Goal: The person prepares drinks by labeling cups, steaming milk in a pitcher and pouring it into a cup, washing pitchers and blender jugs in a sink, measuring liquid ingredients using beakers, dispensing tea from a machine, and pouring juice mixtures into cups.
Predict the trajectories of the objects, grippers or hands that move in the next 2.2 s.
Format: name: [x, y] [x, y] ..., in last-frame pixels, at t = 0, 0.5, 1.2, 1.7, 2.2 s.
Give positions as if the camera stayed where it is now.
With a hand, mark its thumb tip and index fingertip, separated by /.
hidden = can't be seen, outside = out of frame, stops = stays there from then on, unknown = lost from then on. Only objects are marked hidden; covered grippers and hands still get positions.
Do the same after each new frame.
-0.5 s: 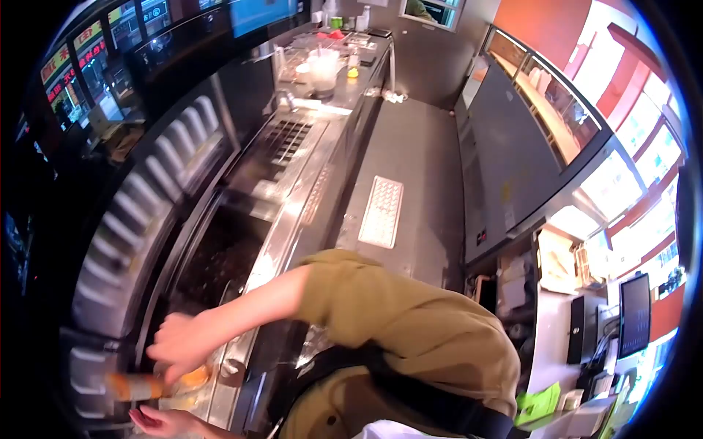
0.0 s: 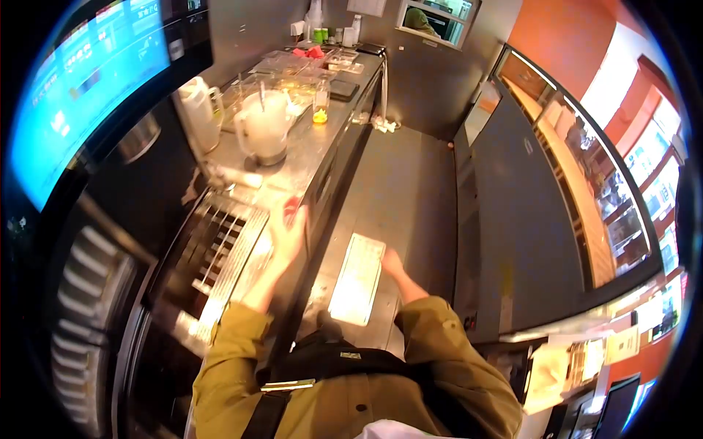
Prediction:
clear plastic cup with a little yellow juice: [321, 103] [321, 103] [344, 411] outside hidden
left hand: [302, 210]/[293, 197] [330, 95]/[305, 91] [340, 389]/[332, 428] outside unknown
right hand: [375, 254]/[379, 253] [437, 282]/[439, 284] [289, 370]/[267, 369] outside unknown

